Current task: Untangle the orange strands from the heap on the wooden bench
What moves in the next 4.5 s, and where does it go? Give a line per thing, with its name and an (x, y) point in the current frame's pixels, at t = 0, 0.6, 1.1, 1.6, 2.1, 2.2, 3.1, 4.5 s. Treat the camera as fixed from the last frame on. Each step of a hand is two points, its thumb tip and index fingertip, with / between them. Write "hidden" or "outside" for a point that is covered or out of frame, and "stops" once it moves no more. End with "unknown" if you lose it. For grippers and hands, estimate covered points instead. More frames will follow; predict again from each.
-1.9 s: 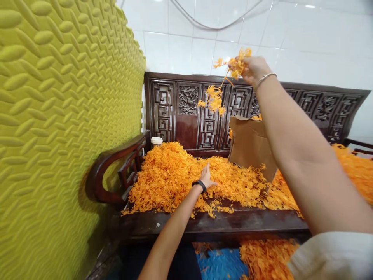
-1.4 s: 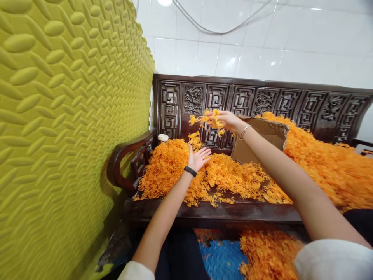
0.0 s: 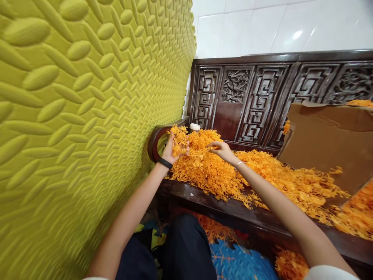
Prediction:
orange plastic branching strand: (189, 148) (221, 131) (257, 147) (266, 149) (232, 134) (231, 128) (227, 137) (236, 154)
left hand: (171, 132)/(188, 135) (188, 161)/(188, 167) outside unknown
right hand: (209, 151)/(207, 148) (228, 132)/(232, 135) (266, 147)/(278, 147) (276, 154)/(289, 155) (240, 137)/(243, 134) (238, 132)/(241, 129) (235, 139)/(238, 137) (238, 165)/(240, 162)

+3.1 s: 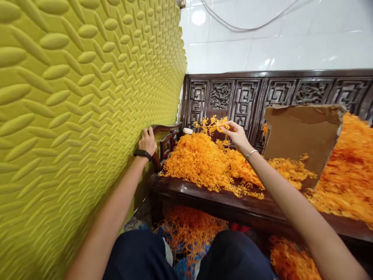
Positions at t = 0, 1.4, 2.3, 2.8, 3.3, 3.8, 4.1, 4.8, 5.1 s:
orange plastic branching strand: (213, 127) (222, 141) (198, 184) (193, 187) (195, 181) (200, 201) (196, 219) (195, 266) outside
left hand: (154, 141)/(152, 128) (156, 143)/(151, 126) (185, 155)/(191, 158) (183, 158)/(184, 151) (197, 187)/(196, 167) (210, 192)/(207, 180) (203, 188)/(207, 189) (224, 207)/(218, 211) (235, 216)/(224, 222)
right hand: (220, 128)/(222, 126) (224, 150)/(226, 148) (210, 191)/(208, 194) (204, 193)/(202, 187) (210, 175)/(209, 169) (205, 183)/(206, 184) (207, 188)/(206, 189) (222, 207)/(226, 207) (231, 225)/(235, 216)

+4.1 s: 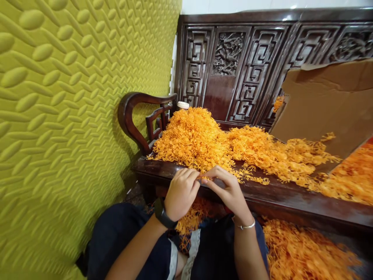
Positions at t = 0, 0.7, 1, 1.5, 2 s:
orange plastic branching strand: (188, 220) outside outside outside (171, 240)
left hand: (198, 180)/(203, 180) (228, 213)/(217, 215) (247, 234)/(228, 237) (219, 206)/(213, 200) (206, 183)/(202, 191)
right hand: (204, 181)/(203, 182) (228, 224)/(233, 220) (251, 275)/(252, 245) (223, 219)/(230, 210) (205, 185)/(210, 186)

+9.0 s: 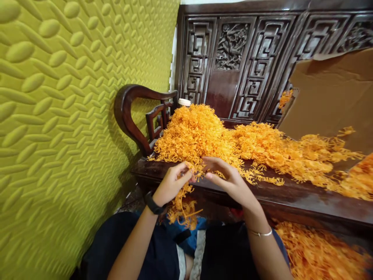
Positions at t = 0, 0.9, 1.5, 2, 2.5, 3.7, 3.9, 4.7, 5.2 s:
orange plastic branching strand: (182, 201) (192, 215) (192, 204) (197, 213) (194, 206) (196, 210) (188, 209) (188, 210) (208, 203)
left hand: (195, 170)/(195, 175) (211, 188)/(204, 193) (212, 182)/(210, 191) (216, 187)/(212, 198) (213, 190)/(206, 199) (213, 187)/(214, 194) (215, 187)/(209, 198) (203, 177)/(204, 189) (207, 176)/(210, 176)
right hand: (206, 176)/(202, 162) (208, 189)/(212, 193) (221, 167)/(223, 164) (226, 164)/(222, 158) (212, 186)/(213, 192) (204, 190)/(200, 172) (203, 195)/(197, 182) (273, 157)/(269, 160) (239, 163)/(238, 157)

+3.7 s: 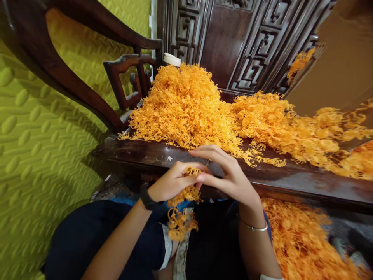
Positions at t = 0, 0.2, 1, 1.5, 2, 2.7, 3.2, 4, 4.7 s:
orange plastic branching strand: (184, 208) (172, 208) (171, 211) (200, 197) (191, 198) (201, 220) (213, 202) (213, 210) (214, 216)
left hand: (208, 176)/(208, 183) (210, 176)/(202, 189) (195, 163)/(195, 178) (200, 161)/(204, 161) (193, 156)/(199, 150) (206, 173)/(199, 183) (210, 160)/(206, 167) (216, 160)/(205, 163) (219, 168)/(206, 170)
right hand: (195, 181)/(190, 156) (193, 187)/(186, 171) (293, 135)/(285, 140) (243, 142)/(241, 135) (206, 179)/(204, 169) (252, 143)/(251, 149) (254, 140)/(253, 134) (258, 138)/(257, 135) (258, 137)/(256, 138)

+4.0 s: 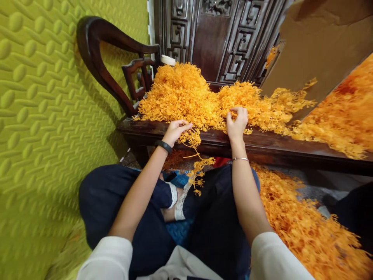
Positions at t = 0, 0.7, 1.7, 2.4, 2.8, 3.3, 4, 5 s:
orange plastic branching strand: (195, 157) (196, 161) (192, 161) (188, 152) (188, 154) (189, 154) (189, 159) (189, 161)
left hand: (195, 125)/(190, 129) (197, 129)/(191, 133) (195, 130)/(192, 135) (189, 132)/(192, 134) (188, 129)/(191, 133) (187, 128)/(189, 131) (188, 131)/(189, 132) (195, 132)/(192, 134)
right hand: (230, 114)/(229, 112) (230, 113)/(229, 114) (230, 113)/(229, 118) (227, 117)/(226, 118) (228, 115)/(228, 117) (232, 117)/(229, 118) (231, 117)/(227, 120) (237, 113)/(226, 125)

